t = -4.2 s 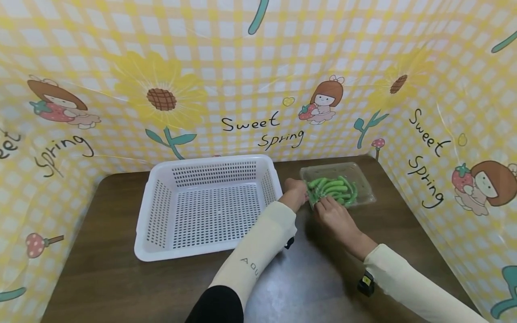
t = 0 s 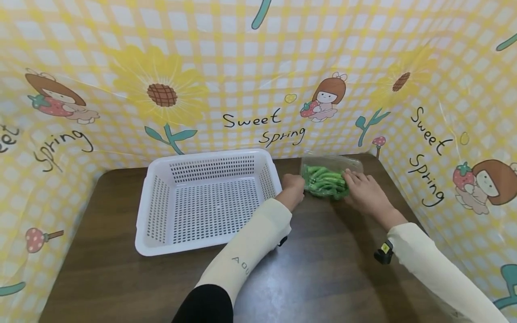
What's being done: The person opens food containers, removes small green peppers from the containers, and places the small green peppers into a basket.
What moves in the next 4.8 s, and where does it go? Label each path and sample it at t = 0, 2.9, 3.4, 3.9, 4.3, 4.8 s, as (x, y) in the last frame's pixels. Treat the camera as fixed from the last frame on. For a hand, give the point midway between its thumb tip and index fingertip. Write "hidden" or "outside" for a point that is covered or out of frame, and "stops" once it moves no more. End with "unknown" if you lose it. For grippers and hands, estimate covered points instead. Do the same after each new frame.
clear plastic clamshell container: (330, 177) (310, 184) (310, 186) (313, 187) (308, 187) (308, 187)
right hand: (332, 187) (381, 182) (371, 202) unknown

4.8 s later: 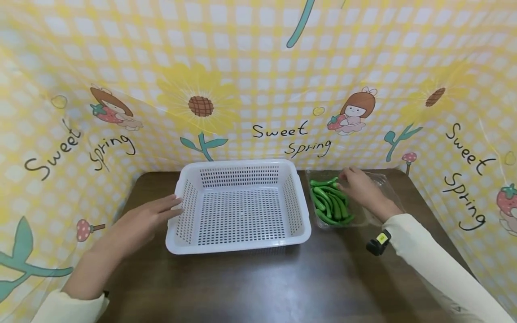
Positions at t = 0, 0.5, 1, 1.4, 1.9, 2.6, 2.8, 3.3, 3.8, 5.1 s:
small green pepper: hidden hidden hidden hidden (326, 172) (280, 155) (264, 151) (229, 167) (217, 182) (219, 190)
left hand: (165, 216) (182, 241) (184, 248) stops
right hand: (328, 183) (325, 187) (325, 191) (325, 190) (324, 177) (277, 162) (263, 159) (230, 171) (217, 183) (232, 171)

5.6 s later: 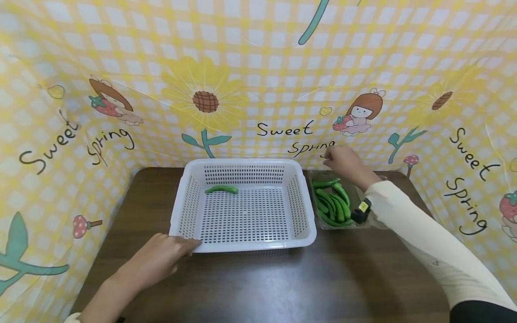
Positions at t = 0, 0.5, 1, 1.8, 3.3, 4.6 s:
small green pepper: (342, 192) (342, 192) (338, 189) (335, 172) (247, 161) (213, 195)
right hand: (313, 161) (329, 186) (329, 190) (325, 167) (232, 155) (206, 192)

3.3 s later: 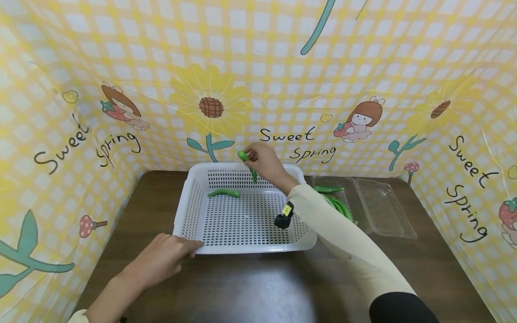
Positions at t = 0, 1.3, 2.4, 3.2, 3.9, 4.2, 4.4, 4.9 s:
small green pepper: (250, 164) (216, 197) (221, 196) stops
small green pepper: hidden hidden hidden hidden (338, 202) (339, 200) (337, 187) (327, 165)
right hand: (236, 159) (209, 195) (280, 163) (337, 205) (337, 206) (336, 200) (333, 191) (316, 167)

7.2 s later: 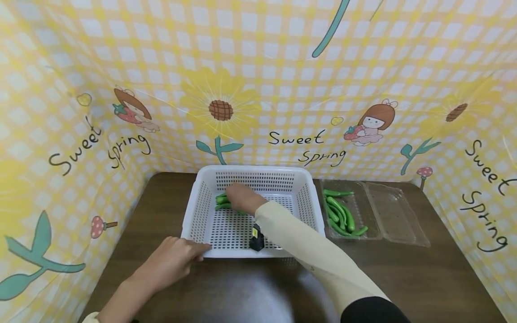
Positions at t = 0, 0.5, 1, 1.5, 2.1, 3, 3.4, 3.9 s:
small green pepper: hidden hidden hidden hidden (346, 209) (343, 186) (328, 174) (291, 168)
right hand: (226, 205) (229, 196) (305, 172) (340, 208) (338, 213) (332, 183) (318, 170) (280, 166)

